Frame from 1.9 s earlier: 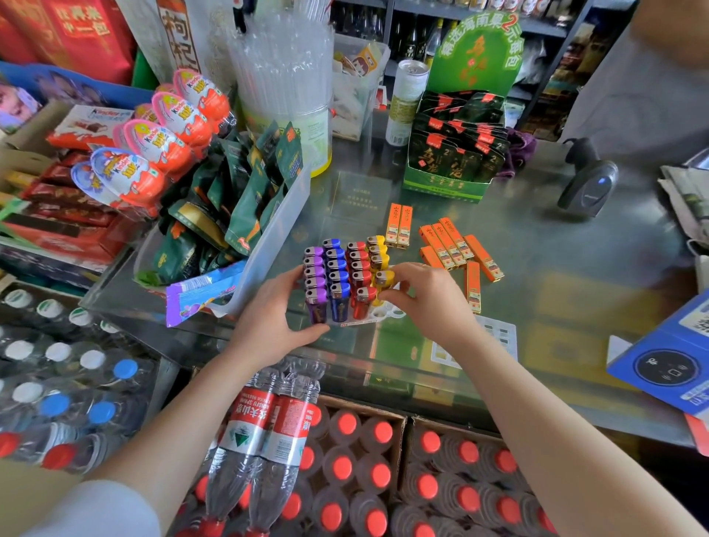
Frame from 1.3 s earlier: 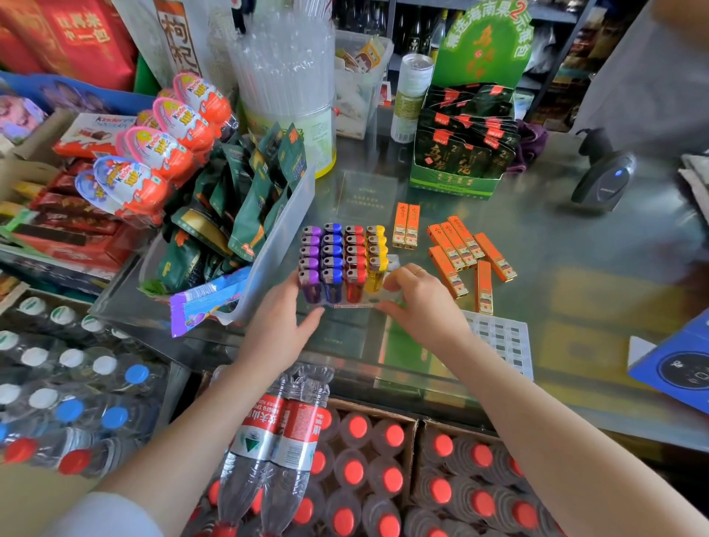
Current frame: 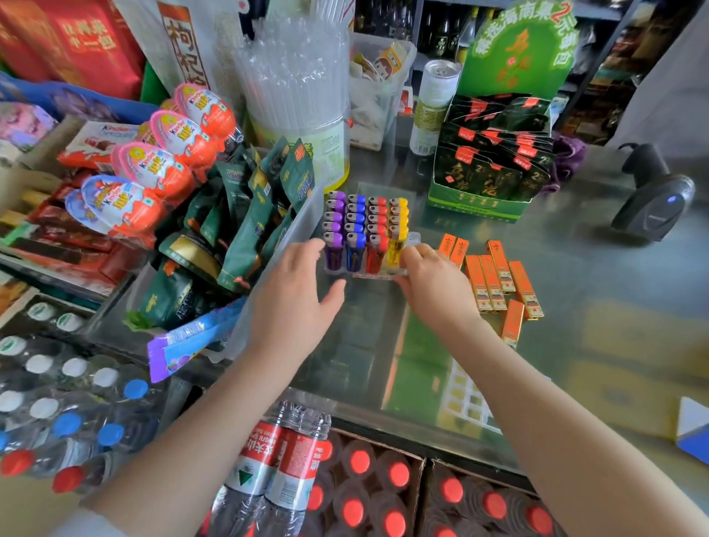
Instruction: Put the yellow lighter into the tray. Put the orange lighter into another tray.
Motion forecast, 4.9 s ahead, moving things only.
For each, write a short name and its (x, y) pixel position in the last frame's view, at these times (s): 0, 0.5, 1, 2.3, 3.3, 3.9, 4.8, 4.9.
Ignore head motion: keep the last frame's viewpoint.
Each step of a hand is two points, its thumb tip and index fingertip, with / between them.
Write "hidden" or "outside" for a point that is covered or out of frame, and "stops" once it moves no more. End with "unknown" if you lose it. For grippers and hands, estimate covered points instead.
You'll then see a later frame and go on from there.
yellow lighter: (393, 244) (396, 188) (401, 175) stops
clear tray of multicolored lighters: (370, 244) (376, 188) (380, 179) stops
white plastic grid tray: (482, 399) (482, 399) (482, 399) (382, 375) (375, 371) (372, 370) (376, 349) (375, 349)
orange lighter: (466, 313) (466, 313) (466, 313) (465, 303) (366, 308) (343, 320) (346, 311) (346, 311)
left hand: (340, 277)/(318, 240) (359, 236)/(352, 218) (421, 366)/(422, 332) (361, 415)/(353, 332) (348, 408)/(345, 327) (348, 401)/(341, 327) (352, 384)/(340, 314) (352, 384)/(338, 317)
right hand: (400, 270)/(407, 256) (407, 220)/(408, 205) (446, 248)/(442, 252) (446, 305)/(464, 289) (370, 314)/(364, 308) (345, 324)/(354, 325) (446, 262)/(457, 257) (441, 254)/(452, 252)

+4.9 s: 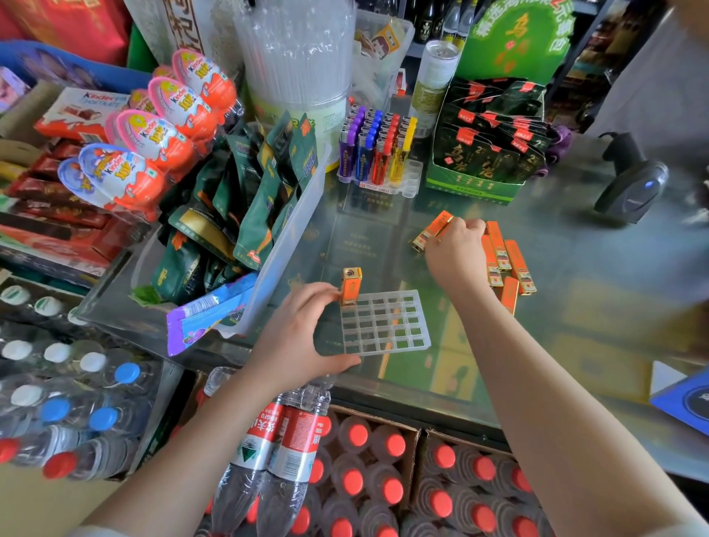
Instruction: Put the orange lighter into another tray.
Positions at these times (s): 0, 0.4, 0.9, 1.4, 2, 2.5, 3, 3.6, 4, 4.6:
orange lighter: (444, 233) (440, 223) (439, 225) (441, 208) (417, 283) (384, 284) (378, 285) stops
orange lighter: (432, 230) (432, 230) (432, 230) (432, 230) (432, 230) (432, 230) (432, 230) (432, 230) (408, 212) (414, 248)
right hand: (440, 234)/(450, 233) (434, 229)/(443, 212) (439, 242)/(445, 220) (444, 225)/(455, 210) (411, 285)/(411, 274) (371, 292)/(370, 271) (370, 292)/(376, 288) (383, 298)/(372, 275) (398, 212)/(416, 219) (404, 265)/(405, 249)

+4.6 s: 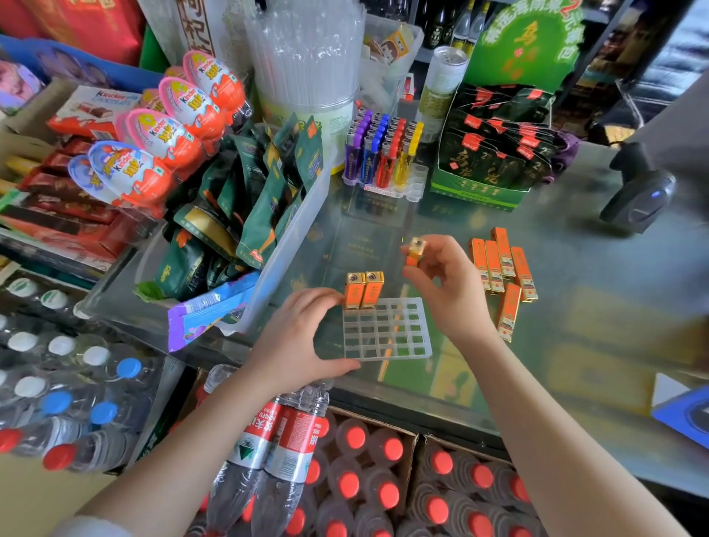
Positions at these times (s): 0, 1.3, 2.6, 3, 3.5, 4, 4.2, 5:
white plastic grid tray: (385, 329) (380, 335) (395, 335) (406, 337) (402, 339) stops
orange lighter: (415, 251) (360, 311) (371, 305) stops
orange lighter: (508, 311) (508, 311) hidden (493, 303) (449, 302) (442, 301) (443, 297) (434, 319)
left hand: (362, 360)/(344, 296) (357, 362)/(346, 296) (367, 363)/(359, 295) (380, 367)/(369, 297) stops
right hand: (405, 269)/(407, 252) (361, 310)/(362, 292) (464, 294)/(470, 285) (498, 318)/(504, 314) (446, 306)/(431, 290) (434, 296)/(423, 288) (435, 302)/(426, 292) (426, 315)/(422, 309)

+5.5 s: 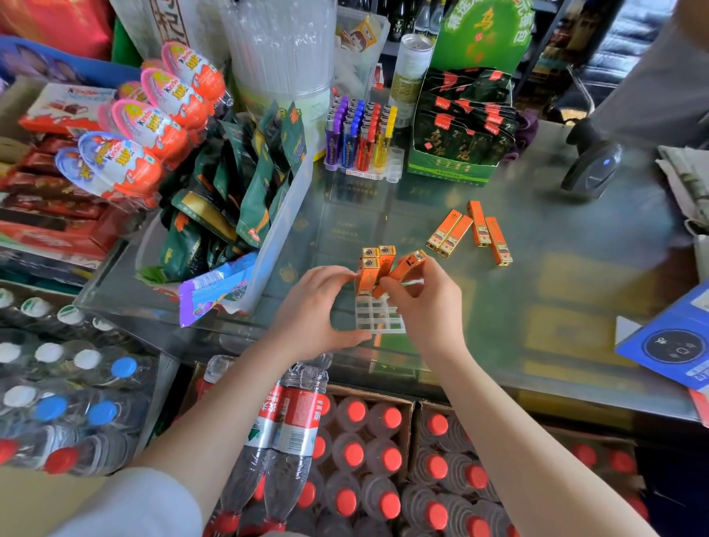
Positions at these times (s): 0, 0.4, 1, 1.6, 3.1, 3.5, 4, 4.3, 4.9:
orange lighter: (400, 272) (388, 275) (376, 276) stops
orange lighter: (444, 228) (444, 228) (444, 228) (406, 251) (382, 291) (370, 306) (358, 300) stops
orange lighter: (455, 235) (455, 235) (460, 228) (410, 242) (410, 276) (410, 276) (410, 276) (410, 276) (400, 264)
left hand: (373, 331)/(358, 276) (374, 329)/(358, 277) (376, 328)/(358, 271) (375, 328)/(359, 272) (367, 346)/(350, 286) (367, 345)/(348, 285) (364, 342)/(351, 284) stops
right hand: (386, 276)/(398, 276) (377, 282)/(398, 282) (444, 232)/(463, 223) (406, 248)/(416, 235) (379, 305)/(384, 288) (364, 312)/(369, 302) (352, 300)/(369, 296) (344, 292)/(379, 274) (410, 265)/(406, 256)

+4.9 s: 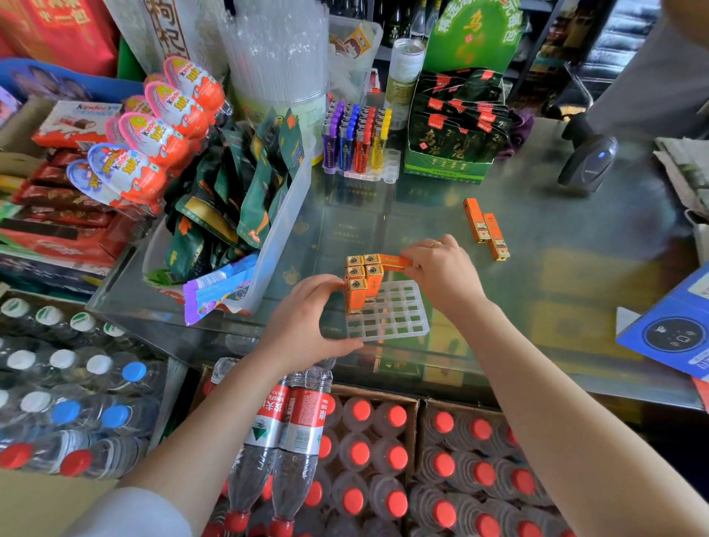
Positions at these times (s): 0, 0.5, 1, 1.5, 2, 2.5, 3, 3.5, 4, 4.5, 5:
white plastic grid tray: (387, 310) (386, 312) (385, 312) (383, 313) (397, 302) (405, 297) (380, 316) (371, 317) (371, 315) (373, 308) (384, 292)
orange lighter: (398, 262) (418, 261) (397, 291) (379, 293) (368, 283) stops
orange lighter: (496, 236) (496, 236) (496, 236) (496, 236) (496, 236) (464, 246) (411, 295) (361, 317) (351, 310) (347, 303) (346, 294)
orange lighter: (476, 220) (476, 220) (476, 220) (476, 220) (476, 220) (476, 220) (476, 220) (476, 220) (476, 220) (476, 220) (441, 212)
left hand: (362, 338)/(348, 281) (364, 341)/(349, 281) (362, 341)/(348, 282) (362, 342)/(347, 283) (375, 332)/(359, 277) (386, 324)/(367, 268) (360, 348)/(342, 289) (352, 351)/(334, 290) (354, 345)/(339, 288) (356, 337)/(341, 283) (365, 320)/(343, 268)
right hand: (409, 262)/(405, 254) (403, 278)/(395, 258) (381, 299)/(391, 295) (372, 294)/(384, 291) (462, 256)/(464, 236) (476, 253)/(480, 253) (400, 311)/(396, 292) (352, 328)/(354, 319) (336, 321)/(345, 298) (350, 309)/(348, 273) (441, 217)/(449, 214)

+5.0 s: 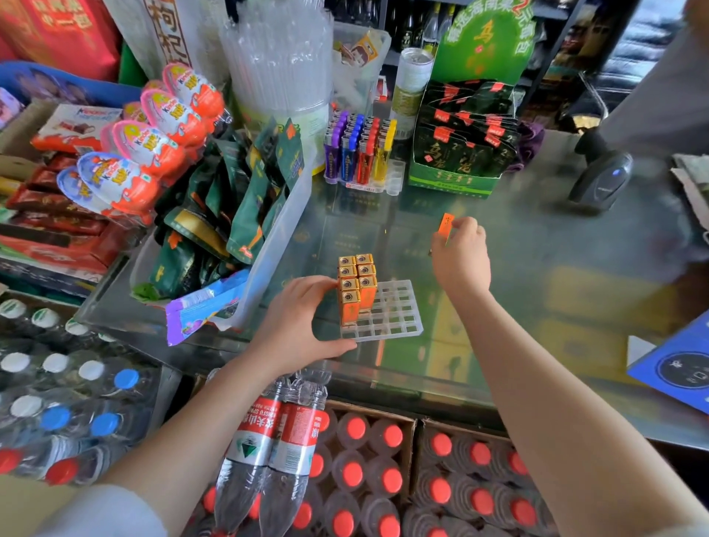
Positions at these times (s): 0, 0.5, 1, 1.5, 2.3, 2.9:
white plastic grid tray: (381, 311) (380, 313) (367, 321) (362, 325) (363, 325) (370, 309)
orange lighter: (444, 228) (404, 233) (410, 310) (372, 327) (359, 316) (357, 301)
left hand: (360, 341)/(340, 284) (358, 343)/(341, 286) (350, 355)/(328, 298) (348, 360)/(324, 298) (345, 356)/(326, 293) (345, 336)/(328, 285)
right hand: (444, 233)/(453, 229) (407, 254)/(408, 250) (392, 313)/(387, 310) (361, 321)/(356, 316) (341, 327)/(365, 307) (379, 334)/(390, 305)

